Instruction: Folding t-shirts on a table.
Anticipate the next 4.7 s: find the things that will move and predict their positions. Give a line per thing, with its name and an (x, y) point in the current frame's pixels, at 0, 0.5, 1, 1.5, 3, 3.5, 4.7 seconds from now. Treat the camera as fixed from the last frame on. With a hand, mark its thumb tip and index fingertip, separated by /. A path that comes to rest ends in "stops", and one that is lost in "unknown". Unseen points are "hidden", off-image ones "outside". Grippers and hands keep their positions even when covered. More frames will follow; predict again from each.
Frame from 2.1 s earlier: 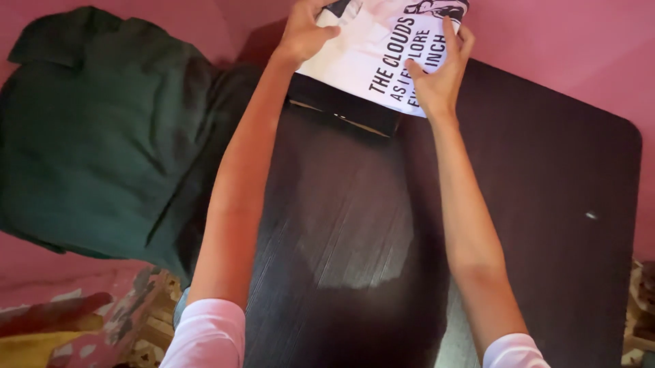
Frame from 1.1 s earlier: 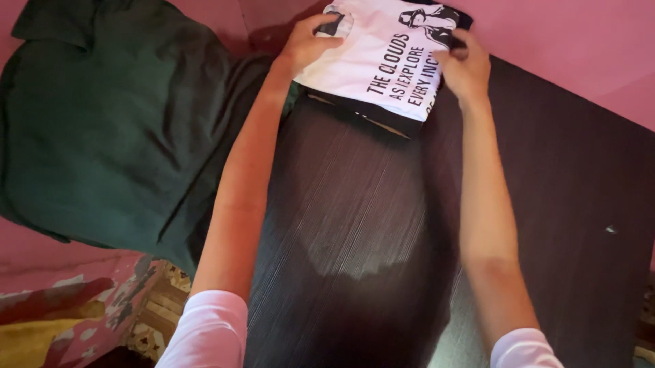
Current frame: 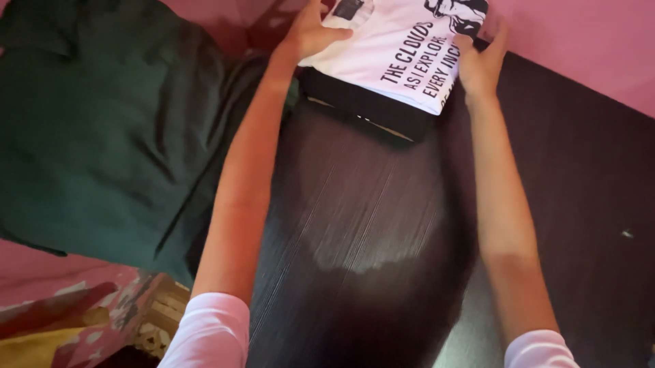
white printed t-shirt: (397, 45) (398, 53) (365, 39) stops
left hand: (344, 36)/(327, 9) (363, 91)/(369, 59) (364, 90)/(362, 55) (367, 75)/(356, 61) (365, 71)/(355, 39) (358, 76)/(351, 51) (374, 179)/(376, 150)
right hand: (458, 40)/(493, 16) (443, 100)/(462, 70) (375, 103)/(399, 66) (390, 57)/(413, 30) (387, 75)/(400, 60) (394, 106)/(398, 84) (402, 196)/(411, 175)

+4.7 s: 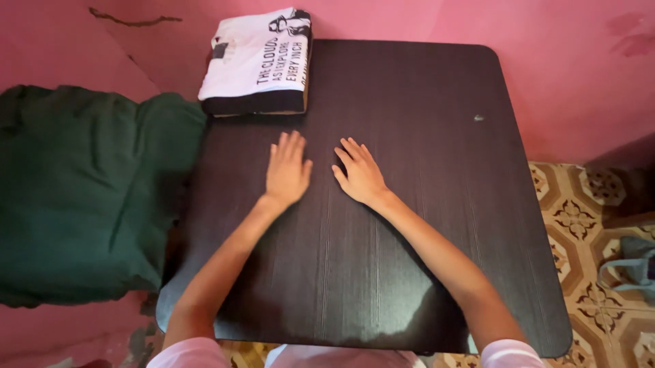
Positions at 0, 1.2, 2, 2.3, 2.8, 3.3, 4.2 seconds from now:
dark green t-shirt: (90, 194) (90, 194) (90, 194) (90, 194) (90, 194) (115, 218) (116, 207)
left hand: (309, 163)/(302, 139) (349, 221)/(355, 204) (264, 230)/(261, 210) (220, 246)/(201, 226) (165, 258)/(138, 244) (149, 262)/(132, 252) (175, 248)/(168, 248)
right hand: (335, 167)/(336, 149) (356, 203)/(363, 200) (267, 212)/(260, 205) (212, 223)/(205, 219) (160, 244)/(142, 224) (144, 238)/(139, 236) (161, 237)/(167, 234)

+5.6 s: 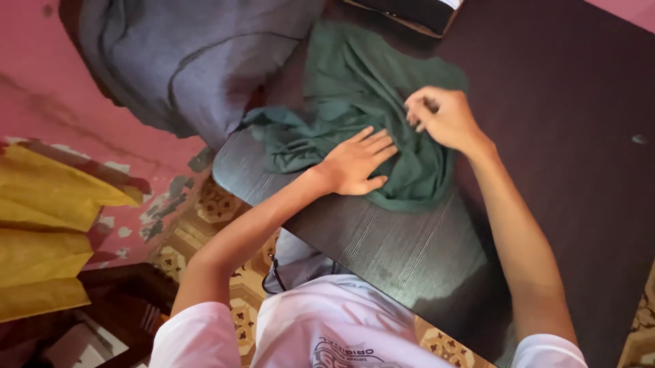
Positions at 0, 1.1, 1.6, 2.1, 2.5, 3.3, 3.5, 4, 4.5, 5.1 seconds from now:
dark green t-shirt: (370, 118) (466, 139) (475, 147) (481, 139) (474, 142) (476, 146) (477, 145) (477, 145) (484, 135) (498, 129)
left hand: (385, 181)/(393, 146) (420, 132)/(411, 96) (423, 77)/(420, 45) (415, 65)/(414, 50) (414, 66)/(417, 40) (411, 68)/(413, 39) (409, 66)/(411, 36) (391, 28)/(399, 14) outside (455, 13)/outside
right hand: (415, 104)/(409, 106) (608, 169)/(615, 180) (573, 147)/(579, 133) (569, 144)/(581, 119) (589, 120)/(612, 100) (613, 107)/(650, 101) (607, 114)/(639, 102) (602, 125)/(642, 113) (621, 110)/outside (603, 115)/(635, 108)

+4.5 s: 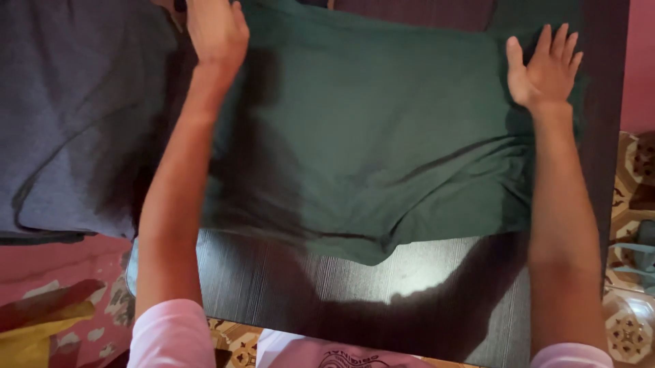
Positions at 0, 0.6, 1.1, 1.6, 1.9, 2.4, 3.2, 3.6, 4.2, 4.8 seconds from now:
dark green t-shirt: (381, 131) (389, 123) (385, 123) (375, 114) (378, 117) (377, 123) (371, 103) (366, 104) (359, 113) (365, 115)
left hand: (235, 1)/outside (291, 16)/outside (288, 11)/outside (311, 89)/(309, 79) (365, 214)/(357, 190) (367, 187)/(365, 181) (396, 159)/(417, 143) (409, 150)/(408, 149) (425, 151)/(430, 147) (395, 175)/(391, 149)
right hand: (512, 43)/(551, 27) (496, 55)/(525, 36) (491, 61)/(521, 36) (466, 88)/(482, 68) (447, 146)/(459, 137) (439, 208)/(447, 189) (461, 118)/(457, 116) (485, 113)/(465, 111) (509, 112)/(480, 110) (446, 209)/(444, 202)

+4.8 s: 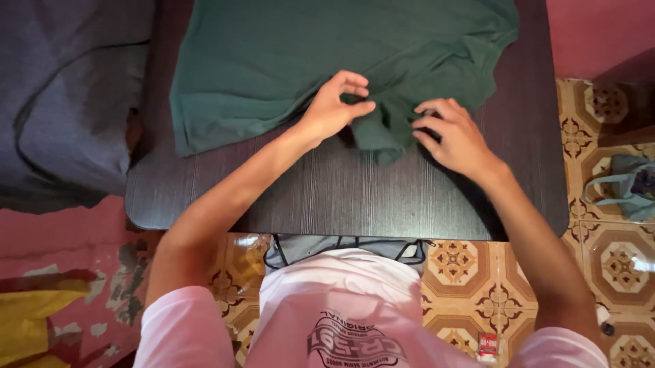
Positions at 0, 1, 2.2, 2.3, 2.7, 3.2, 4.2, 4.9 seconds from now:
dark green t-shirt: (338, 49) (348, 77) (358, 85) (361, 83) (357, 97) (363, 100) (369, 106) (361, 100)
left hand: (371, 108)/(366, 85) (321, 146)/(328, 143) (256, 136)/(247, 102) (252, 141)/(236, 104) (245, 152)/(224, 124) (261, 44)/(242, 19) outside (319, 48)/(292, 7)
right hand: (421, 137)/(418, 130) (444, 195)/(440, 142) (469, 143)/(476, 119) (459, 150)/(473, 116) (462, 160)/(473, 133) (472, 68)/(483, 46) (461, 16)/outside (402, 66)/(416, 29)

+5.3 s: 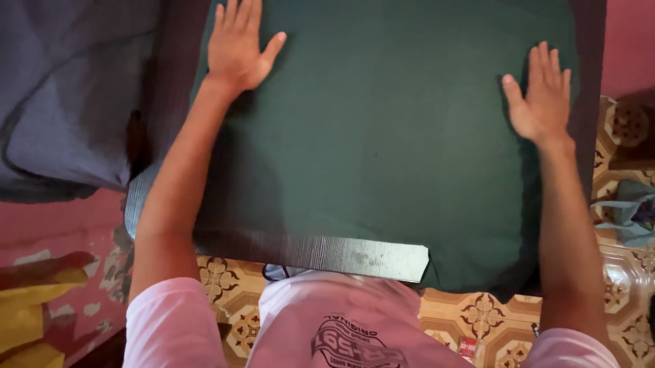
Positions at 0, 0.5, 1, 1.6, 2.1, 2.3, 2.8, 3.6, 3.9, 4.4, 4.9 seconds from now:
left hand: (280, 34)/outside (319, 68)/(291, 18) (375, 149)/(358, 92) (256, 149)/(234, 103) (332, 186)/(318, 133) (357, 195)/(347, 147) (305, 207)/(286, 158) (248, 193)/(211, 156) (330, 162)/(309, 113) (368, 122)/(354, 74) (265, 104)/(236, 64)
right hand: (509, 78)/(538, 49) (465, 105)/(500, 66) (412, 158)/(436, 114) (487, 175)/(517, 144) (419, 183)/(445, 146) (401, 189)/(419, 149) (432, 197)/(446, 159) (449, 187)/(464, 162) (410, 150)/(427, 112) (411, 119)/(424, 78) (498, 123)/(523, 88)

